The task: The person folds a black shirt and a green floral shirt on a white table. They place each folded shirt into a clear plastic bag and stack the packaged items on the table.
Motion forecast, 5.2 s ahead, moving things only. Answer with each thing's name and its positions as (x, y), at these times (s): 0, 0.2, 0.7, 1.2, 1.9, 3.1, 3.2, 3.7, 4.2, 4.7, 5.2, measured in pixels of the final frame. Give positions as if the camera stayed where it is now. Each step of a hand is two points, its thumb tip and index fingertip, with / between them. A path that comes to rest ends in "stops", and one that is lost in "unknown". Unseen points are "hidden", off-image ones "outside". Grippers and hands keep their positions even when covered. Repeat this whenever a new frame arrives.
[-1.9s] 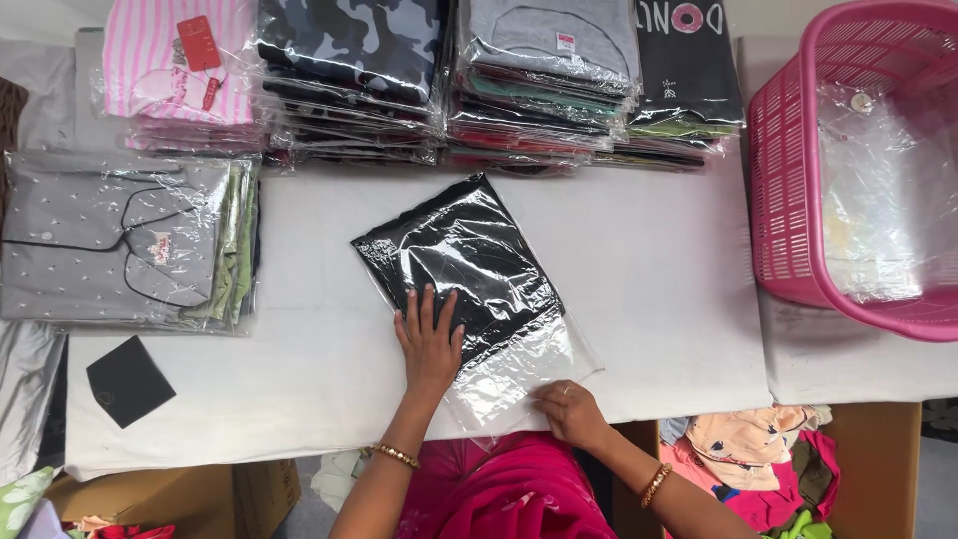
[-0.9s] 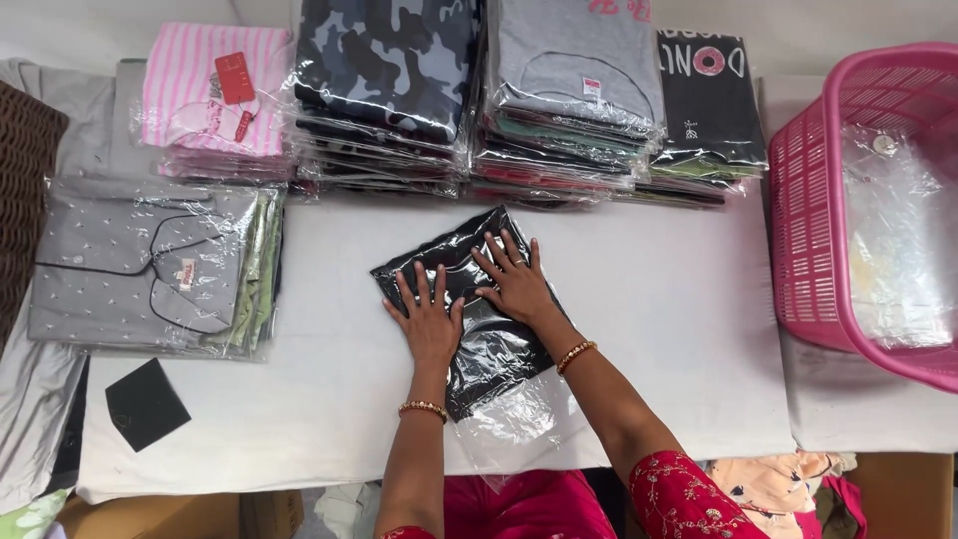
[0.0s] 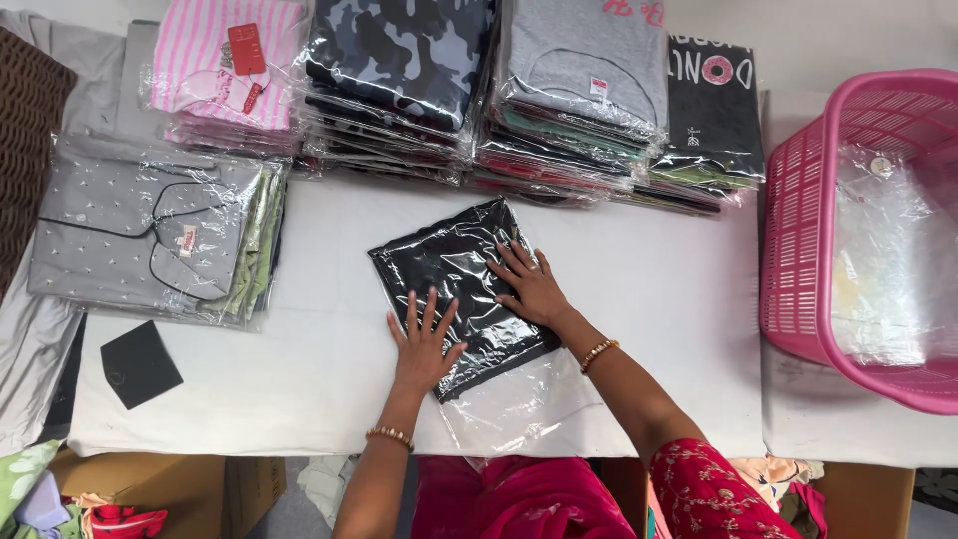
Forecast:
black shirt in clear plastic bag: (465, 296) (460, 302) (462, 293) (461, 292) (468, 299) (470, 310) (467, 310) (472, 309) (364, 297) (177, 223) (176, 230)
left hand: (469, 344)/(456, 300) (449, 419)/(429, 381) (433, 394)/(422, 390) (429, 398)/(426, 399) (424, 378)/(415, 403) (437, 374)/(429, 374) (440, 376)/(430, 376) (439, 364)/(438, 368) (329, 368)/(319, 346) (207, 286)/(180, 290) (232, 294)/(192, 301)
right hand: (495, 299)/(489, 259) (542, 353)/(536, 317) (558, 344)/(565, 332) (555, 340)/(558, 348) (557, 326)/(580, 345) (553, 336)/(561, 311) (553, 342)/(555, 315) (548, 340)/(557, 330) (452, 284)/(443, 263) (261, 170)/(248, 135) (273, 164)/(270, 133)

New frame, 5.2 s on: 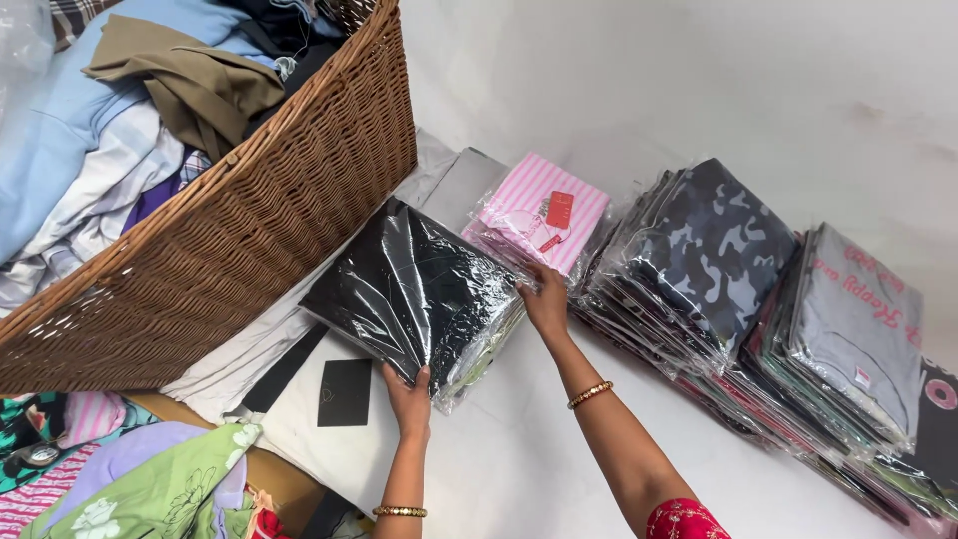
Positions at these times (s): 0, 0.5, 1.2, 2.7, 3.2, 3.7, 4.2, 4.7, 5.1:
green floral shirt: (157, 488) (157, 488) (157, 488) outside (675, 518) (681, 528) outside outside outside
left hand: (427, 369)/(391, 355) (430, 369)/(397, 352) (413, 368)/(411, 386) outside outside (545, 509)/(525, 473) (546, 503)/(541, 496) outside (552, 414)/(528, 389)
right hand: (517, 285)/(528, 261) (501, 276)/(514, 269) (504, 272)/(523, 277) (558, 510)/(565, 457) (627, 514)/(624, 504) outside outside outside outside

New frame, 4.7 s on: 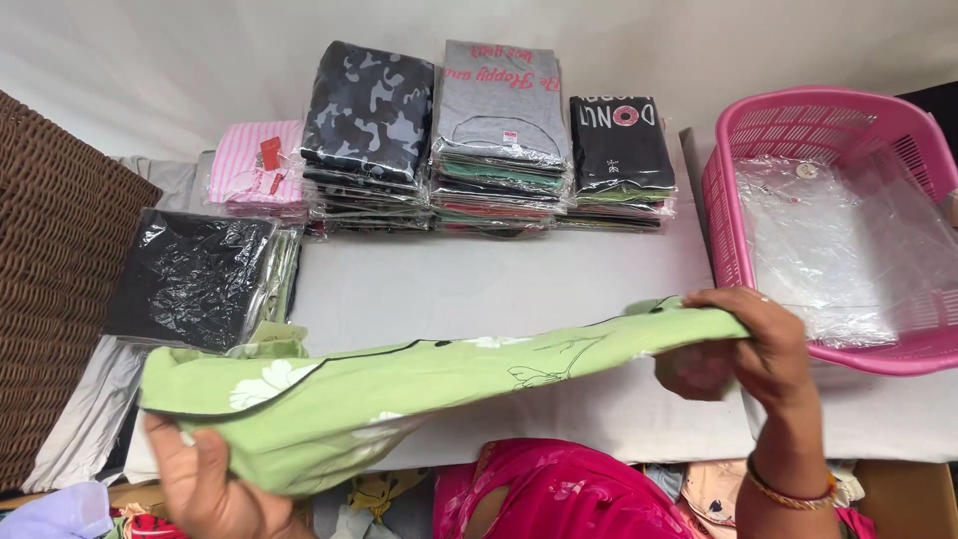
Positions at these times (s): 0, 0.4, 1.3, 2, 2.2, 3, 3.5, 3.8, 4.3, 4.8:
green floral shirt: (434, 382) (504, 352) (498, 329) (498, 338) (496, 329) (491, 314) (510, 299) (507, 299) (507, 340) (506, 348)
left hand: (214, 423)/(163, 373) (306, 292)/(284, 288) (431, 425)/(394, 402) (418, 446)/(380, 417) (414, 449)/(404, 406) (393, 387)/(368, 370) (396, 372)/(383, 360) (367, 345)/(366, 345) (367, 389)/(360, 386) (381, 383)/(358, 367)
right hand: (712, 328)/(697, 296) (622, 256)/(624, 247) (628, 354)/(654, 320) (665, 393)/(646, 373) (664, 385)/(652, 382) (635, 344)/(652, 320) (660, 327)/(660, 316) (667, 323)/(666, 315) (667, 387)/(667, 376) (677, 379)/(675, 360)

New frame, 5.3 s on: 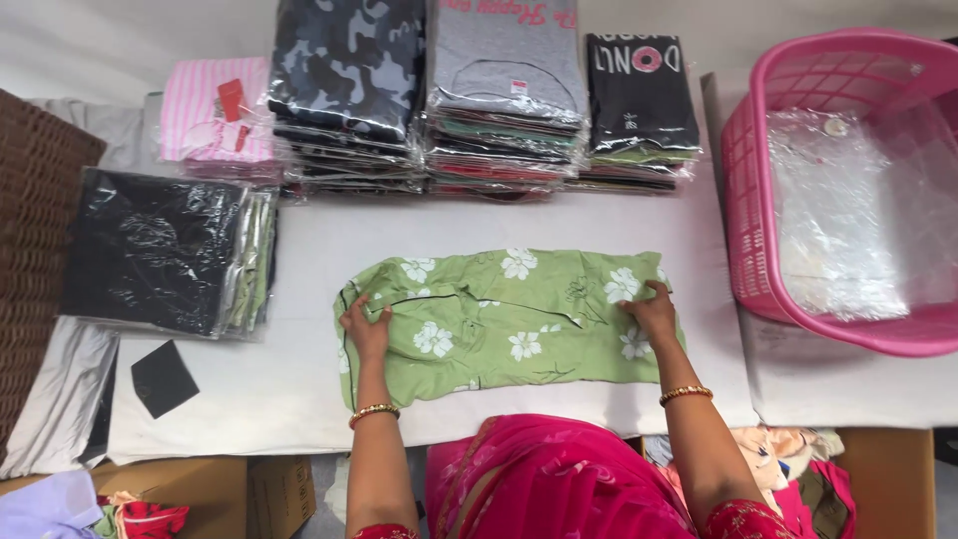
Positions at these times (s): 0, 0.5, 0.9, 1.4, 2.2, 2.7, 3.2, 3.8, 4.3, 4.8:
green floral shirt: (509, 323) (493, 330) (488, 327) (488, 314) (509, 320) (518, 318) (513, 325) (502, 326) (506, 326) (500, 315)
left hand: (389, 308)/(365, 295) (360, 265)/(359, 264) (353, 263)/(337, 247) (349, 243)/(339, 222) (356, 258)/(337, 237) (378, 284)/(358, 245) (372, 345)/(349, 320) (380, 303)/(362, 278) (347, 290)/(344, 280) (362, 342)/(356, 325)
right hand: (619, 304)/(646, 284) (621, 299)/(645, 280) (634, 282)/(654, 251) (621, 266)/(647, 237) (669, 247)/(675, 231) (662, 275)/(665, 254) (656, 314)/(653, 300) (629, 273)/(630, 245) (635, 274)/(637, 264) (593, 300)/(580, 269)

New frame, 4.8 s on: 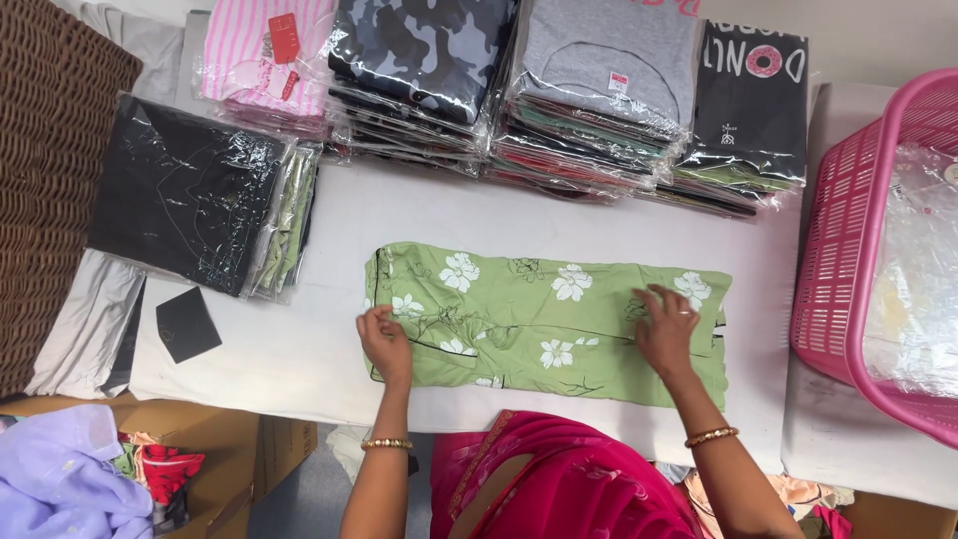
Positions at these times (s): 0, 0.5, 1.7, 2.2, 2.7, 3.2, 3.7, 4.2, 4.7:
green floral shirt: (545, 325) (545, 334) (544, 325) (526, 328) (533, 321) (532, 321) (538, 332) (529, 326) (527, 326)
left hand: (396, 327)/(392, 308) (435, 352)/(440, 341) (390, 355)/(374, 349) (390, 378)/(370, 369) (388, 367)/(369, 360) (384, 376)/(368, 373) (493, 366)/(487, 329) stops
right hand: (643, 325)/(638, 291) (603, 371)/(585, 343) (690, 376)/(694, 357) (707, 389)/(721, 384) (698, 397)/(712, 379) (708, 396)/(719, 382) (634, 369)/(649, 335) (706, 329)/(739, 309) (712, 315)/(722, 309)

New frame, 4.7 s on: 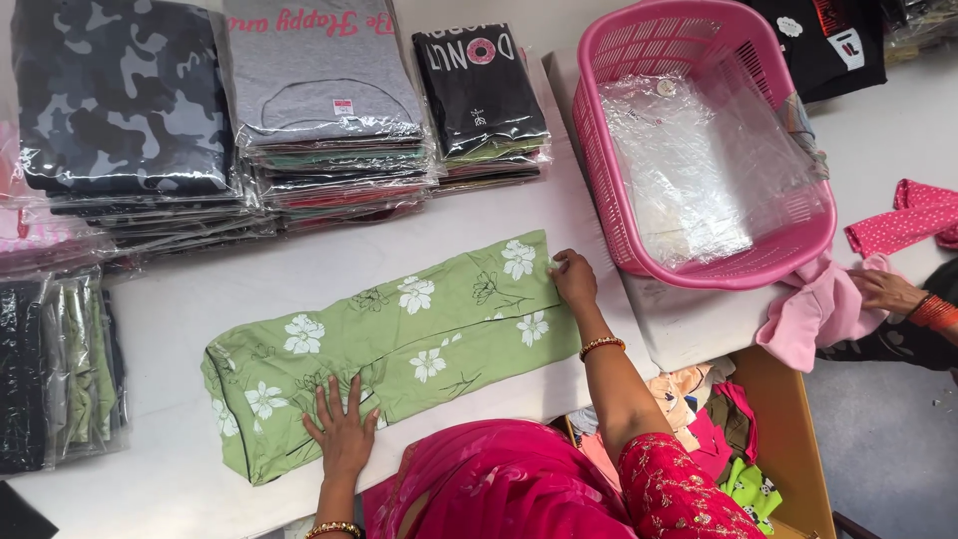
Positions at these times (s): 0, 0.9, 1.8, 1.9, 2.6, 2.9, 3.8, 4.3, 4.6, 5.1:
green floral shirt: (392, 352) (389, 351) (388, 357) (390, 358) (376, 366) (374, 368) (365, 372) (366, 374) (362, 374) (331, 379)
left hand: (377, 408)/(356, 377) (377, 406)/(356, 373) (428, 377)/(419, 351) (452, 364)/(447, 339) (452, 343)/(453, 331) (483, 337)/(471, 313) (464, 331)/(460, 304) (476, 352)/(481, 326) (468, 334)/(466, 317) (392, 353)/(386, 335)
right hand: (550, 268)/(557, 260) (544, 297)/(559, 276) (533, 298)/(542, 270) (524, 299)/(528, 269) (531, 319)/(525, 306) (495, 394)/(488, 380) (493, 331)/(489, 325) (495, 316)/(507, 297) (475, 327)/(480, 307) (441, 372)/(427, 343)

